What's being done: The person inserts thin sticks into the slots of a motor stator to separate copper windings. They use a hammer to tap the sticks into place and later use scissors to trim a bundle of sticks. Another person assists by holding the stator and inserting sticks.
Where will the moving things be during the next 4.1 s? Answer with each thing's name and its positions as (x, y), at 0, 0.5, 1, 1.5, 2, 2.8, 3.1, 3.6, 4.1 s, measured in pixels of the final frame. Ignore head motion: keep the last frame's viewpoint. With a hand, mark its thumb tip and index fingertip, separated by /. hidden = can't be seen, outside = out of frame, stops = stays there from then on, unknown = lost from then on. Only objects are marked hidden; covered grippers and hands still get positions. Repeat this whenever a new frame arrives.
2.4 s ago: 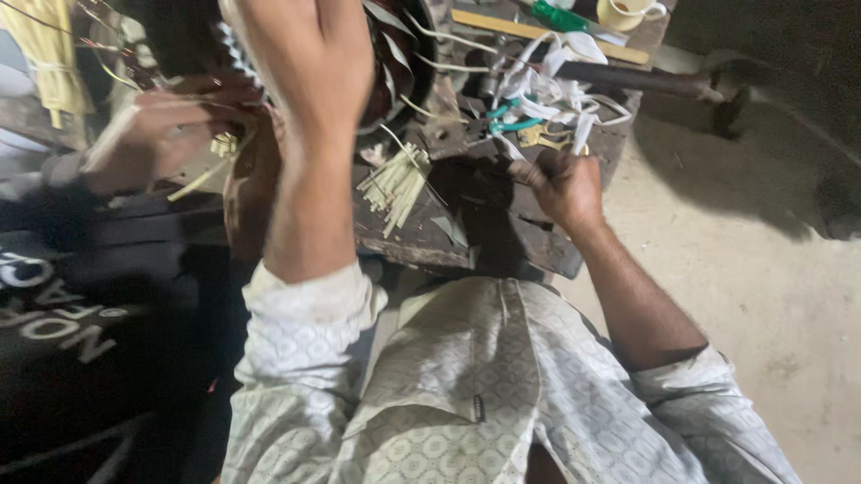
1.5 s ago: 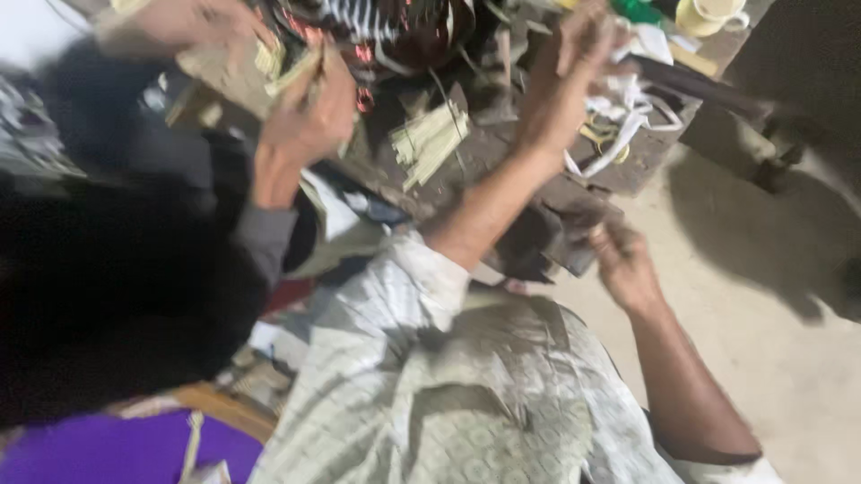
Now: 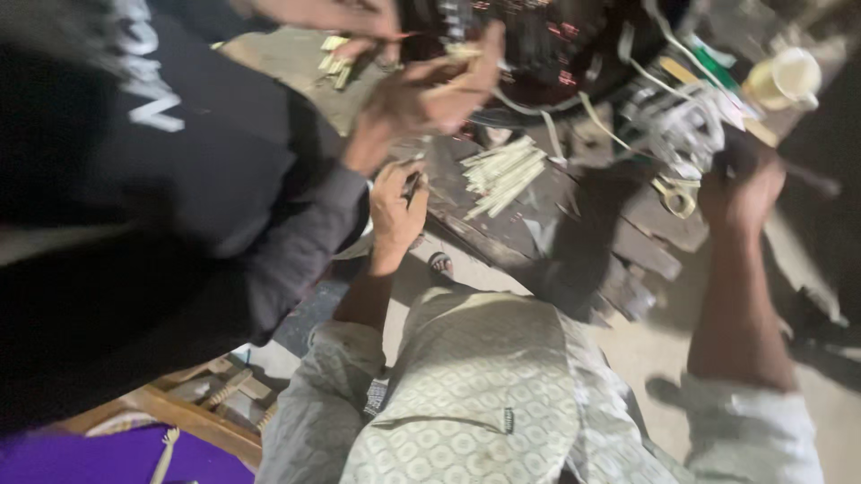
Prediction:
large brass-handled scissors: (677, 181) (667, 178) (657, 175) (666, 210) (681, 243) (641, 252) (643, 250) (622, 232) (628, 225)
left hand: (432, 170)/(430, 156) (399, 105)/(392, 102) (382, 71)/(371, 71) (351, 75)/(342, 73) (456, 75)/(449, 66) (406, 187)/(394, 176) (491, 192)/(488, 187) (586, 151)/(579, 147) (619, 69)/(607, 48)
right hand: (715, 139)/(717, 133) (673, 204)/(672, 175) (653, 197)/(664, 167) (654, 226)/(682, 203) (689, 266)/(703, 248) (648, 298)/(662, 294) (642, 295)/(661, 286) (622, 274)/(639, 254) (625, 266)/(641, 245)

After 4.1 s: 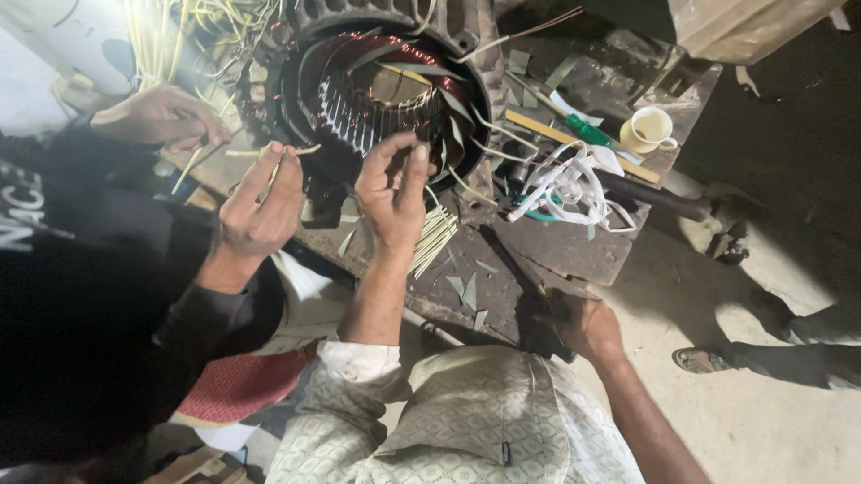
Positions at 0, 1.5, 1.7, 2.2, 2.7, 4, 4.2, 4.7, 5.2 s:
large brass-handled scissors: (527, 273) (529, 277) (526, 274) (528, 273) (534, 280) (545, 284) (553, 288) (652, 286) (635, 338)
tied bundle of long yellow sticks: (151, 38) hidden hidden hidden hidden (306, 302) (375, 297) (549, 233) (550, 232)
left hand: (426, 154)/(418, 141) (322, 214)/(335, 201) (246, 201)/(241, 196) (217, 185)/(209, 176) (271, 214)/(266, 205) (380, 358)/(378, 278) (449, 319)/(442, 275) (569, 287)/(554, 270) (535, 266)/(509, 240)
right hand: (529, 311)/(544, 291) (524, 304)/(544, 301) (521, 306)/(545, 305) (523, 306)/(545, 307) (526, 313)/(545, 300) (535, 313)/(551, 302) (542, 313)/(555, 307) (623, 333)/(610, 312) (629, 382)/(634, 380)

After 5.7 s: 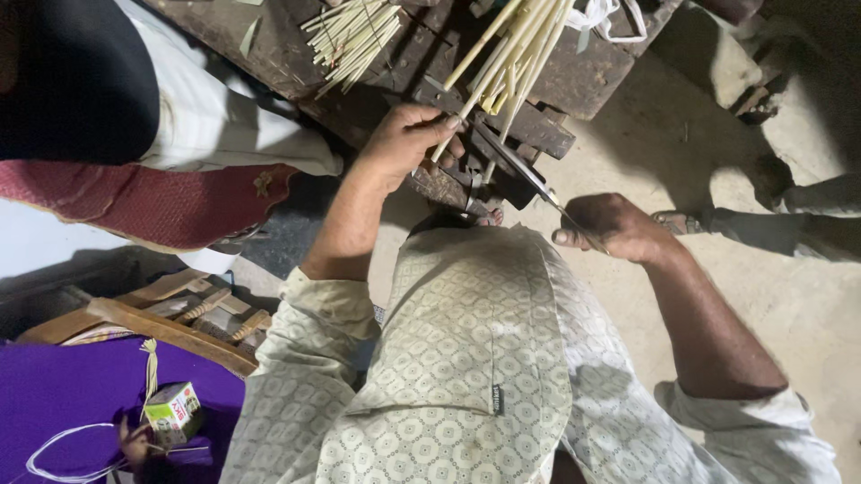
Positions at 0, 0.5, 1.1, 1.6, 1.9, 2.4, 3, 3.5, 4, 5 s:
large brass-handled scissors: (535, 181) (529, 172) (534, 146) (605, 143) (595, 129) (593, 100) (606, 118) (604, 175) (568, 158) (620, 87)
left hand: (465, 120)/(475, 118) (470, 128)/(483, 131) (489, 125)/(500, 124) (497, 107)/(481, 90) (503, 89)/(498, 79) (534, 71)/(541, 58) (498, 102)/(514, 104) (535, 156)/(545, 153) (516, 159)/(527, 151) (445, 146)/(450, 119)
right hand: (547, 238)/(572, 234) (553, 225)/(583, 222) (569, 194)/(591, 187) (655, 194)/(659, 184) (639, 182)/(641, 177) (635, 154)/(632, 150) (651, 178)/(656, 177) (657, 220)/(669, 208) (614, 203)/(609, 176) (638, 152)/(637, 139)

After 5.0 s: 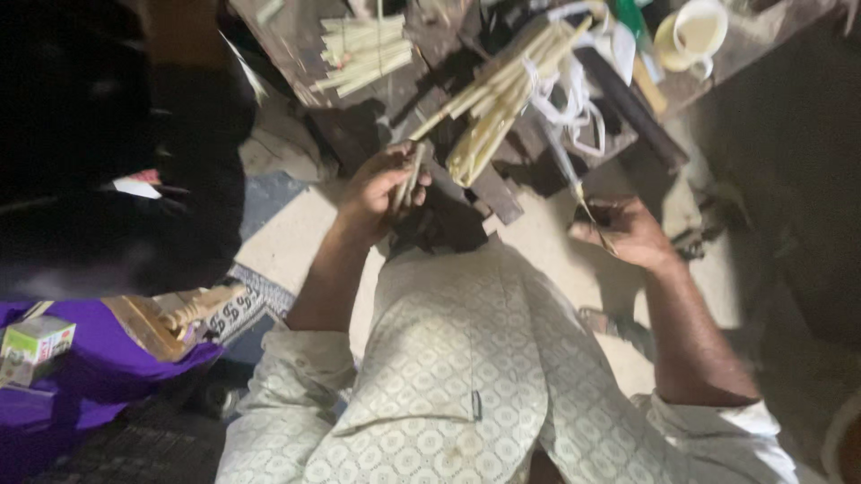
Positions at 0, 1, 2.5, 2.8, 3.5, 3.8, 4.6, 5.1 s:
large brass-handled scissors: (568, 172) (561, 35) stops
short cut yellow sleeve stick: hidden (456, 72) (383, 57) (377, 30) outside stops
short cut yellow sleeve stick: hidden hidden hidden hidden (375, 90) (470, 88) (488, 107) (477, 113)
left hand: (407, 163)/(421, 142) (335, 58)/(356, 50) (356, 7)/(362, 29) outside/(356, 22) (368, 72)/(378, 53) (409, 42)/(423, 42) (467, 48)/(472, 45) (469, 57)/(474, 53)
right hand: (565, 229)/(569, 219) (466, 108)/(479, 98) (383, 83)/(392, 75) (373, 48)/(388, 39) (375, 128)/(386, 120) (477, 121)/(483, 109) (500, 138)/(509, 119) (487, 141)/(497, 124)

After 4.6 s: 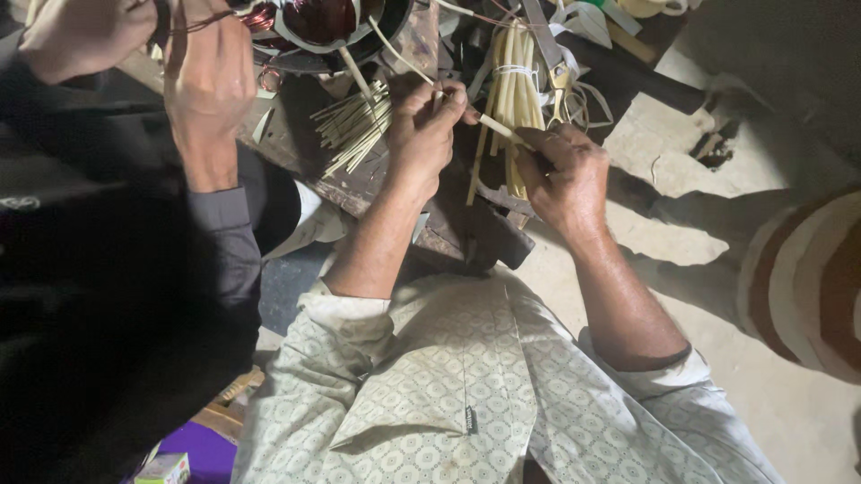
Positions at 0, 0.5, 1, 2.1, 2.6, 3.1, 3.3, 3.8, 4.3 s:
short cut yellow sleeve stick: (503, 130) (494, 138) (420, 82) (377, 47) stops
short cut yellow sleeve stick: hidden hidden hidden (537, 105) (524, 117) (459, 60) (440, 34) outside outside
left hand: (463, 87)/(465, 82) (467, 93)/(470, 87) (430, 149)/(441, 145) (460, 37)/(466, 30) (459, 60)/(460, 47) (432, 48)/(445, 28) (422, 50)/(437, 25) (400, 52)/(391, 15) (368, 64)/(363, 45)
right hand: (524, 152)/(526, 132) (513, 158)/(517, 140) (443, 103)/(452, 97) (534, 117)/(546, 101) (530, 138)/(539, 121) (485, 95)/(494, 78) (473, 71)/(484, 60) (433, 18)/(438, 13) (472, 66)/(484, 45)

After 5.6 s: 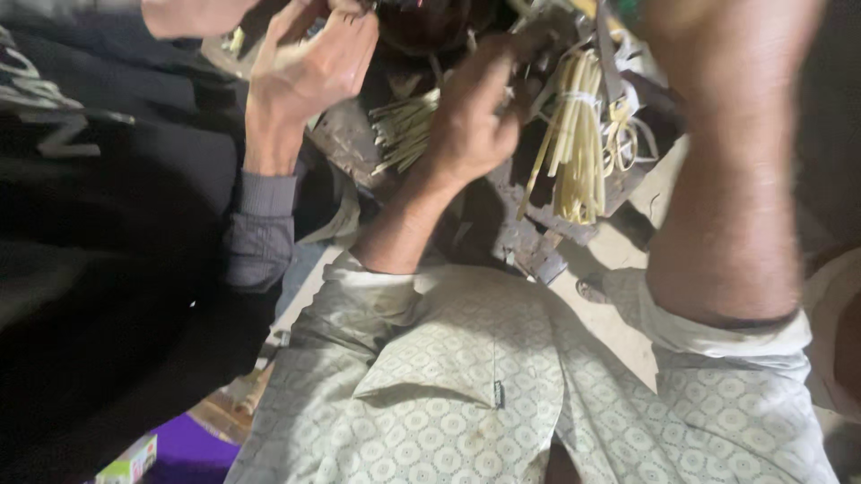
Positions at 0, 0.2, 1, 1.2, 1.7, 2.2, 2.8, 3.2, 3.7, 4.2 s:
tied bundle of long yellow sticks: (576, 132) (576, 132) (578, 82) (568, 47) (568, 81) stops
short cut yellow sleeve stick: (486, 55) (486, 55) (486, 55) (486, 55) (486, 55) (486, 55) (486, 55) (486, 55) (486, 55) (477, 71)
left hand: (517, 85)/(519, 39) (403, 114)/(398, 93) (441, 170)/(437, 158) (444, 145)/(437, 129) (401, 165)/(395, 154) (434, 143)/(432, 130) (435, 128)/(430, 107) (446, 125)/(444, 110) (446, 127)/(464, 114) (469, 83)/(475, 62)

